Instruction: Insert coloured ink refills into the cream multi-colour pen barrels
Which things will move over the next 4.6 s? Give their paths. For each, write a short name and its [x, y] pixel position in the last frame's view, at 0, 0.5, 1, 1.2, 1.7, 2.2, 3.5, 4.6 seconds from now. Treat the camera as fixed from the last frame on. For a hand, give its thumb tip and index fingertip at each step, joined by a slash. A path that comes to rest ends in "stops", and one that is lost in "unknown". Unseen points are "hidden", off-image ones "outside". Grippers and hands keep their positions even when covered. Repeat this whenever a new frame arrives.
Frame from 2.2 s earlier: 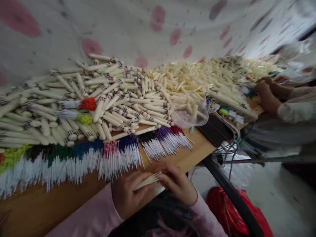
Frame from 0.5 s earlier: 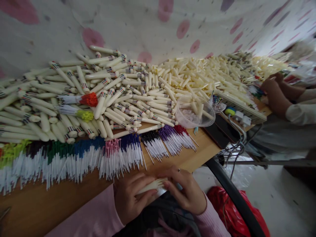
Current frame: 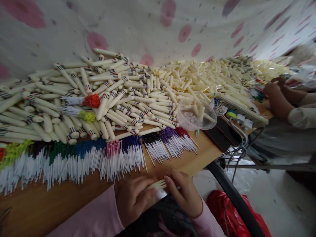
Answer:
cream pen barrel: [156, 186] [152, 189] [156, 188] [155, 188] [149, 187] [154, 186] [150, 187] [161, 194]
left hand: [154, 189]/[158, 184] [156, 188]/[156, 188] [156, 187]/[158, 191] [155, 186]/[156, 198] [155, 187]/[157, 185] [153, 184]/[156, 185] [152, 185]/[155, 181] [161, 195]/[166, 201]
right hand: [165, 178]/[164, 185] [160, 178]/[164, 186] [166, 186]/[159, 185] [167, 188]/[160, 185] [165, 175]/[163, 181] [164, 181]/[163, 182] [164, 175]/[171, 190] [171, 182]/[175, 196]

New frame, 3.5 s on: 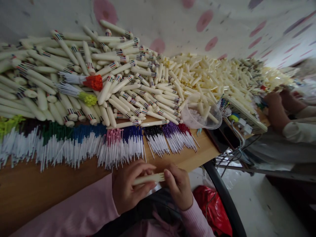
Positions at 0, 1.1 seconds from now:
cream pen barrel: [150, 178] [160, 187]
left hand: [152, 177]/[155, 173] [161, 188]/[164, 193]
right hand: [164, 169]/[169, 184] [172, 176]/[173, 190]

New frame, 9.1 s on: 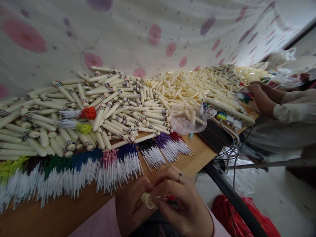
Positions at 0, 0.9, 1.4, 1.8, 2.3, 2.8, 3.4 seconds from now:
cream pen barrel: [148, 199] [150, 196] [151, 195] [151, 187] [152, 187] [152, 192] [153, 194]
red ink refill: [165, 197] [157, 191] hidden hidden hidden hidden hidden
right hand: [158, 196]/[153, 201] [157, 193]/[158, 194] [159, 191]/[157, 192] [164, 186]/[165, 192] [161, 185]/[160, 186] [163, 187]/[159, 191] [172, 184]/[162, 187]

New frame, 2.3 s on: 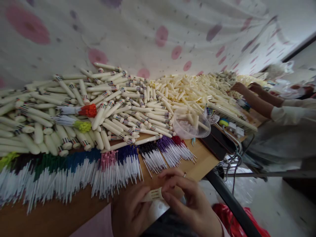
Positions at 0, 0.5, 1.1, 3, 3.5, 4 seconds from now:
cream pen barrel: [153, 195] [154, 201] [154, 203] [157, 202] stops
left hand: [147, 198]/[150, 191] [154, 209]/[156, 197] [154, 212]/[156, 197] [154, 208]/[162, 201] stops
right hand: [164, 193]/[163, 194] [168, 196]/[163, 201] [177, 193]/[166, 197] [171, 199]/[166, 197] [176, 152]/[175, 150] [176, 148]/[174, 149]

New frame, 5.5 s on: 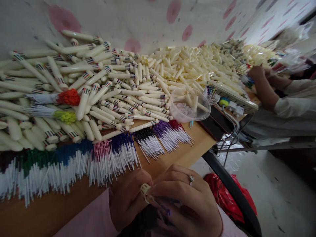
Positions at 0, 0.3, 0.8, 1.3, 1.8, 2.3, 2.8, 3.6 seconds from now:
cream pen barrel: [146, 192] [147, 189] [148, 184] [152, 181] [152, 187] [152, 188] [153, 185] [155, 182]
purple ink refill: [161, 207] [156, 197] [149, 190] [157, 181] hidden hidden hidden hidden
left hand: [149, 191]/[153, 191] [151, 187]/[152, 191] [149, 182]/[152, 187] [147, 184]/[151, 185] [150, 191]/[153, 186] [152, 191]/[155, 187] [147, 186]/[154, 182] [147, 187]/[155, 181]
right hand: [155, 197]/[148, 195] [157, 194]/[151, 193] [154, 186]/[150, 188] [164, 178]/[160, 180] [168, 185]/[158, 190] [165, 185]/[159, 187] [167, 182]/[161, 186] [163, 179]/[159, 183]

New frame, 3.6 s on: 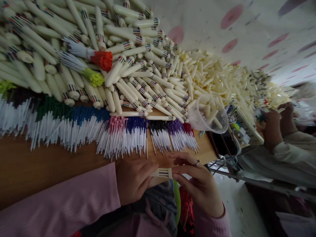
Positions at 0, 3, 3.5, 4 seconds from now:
cream pen barrel: [162, 173] hidden [159, 169] [156, 169]

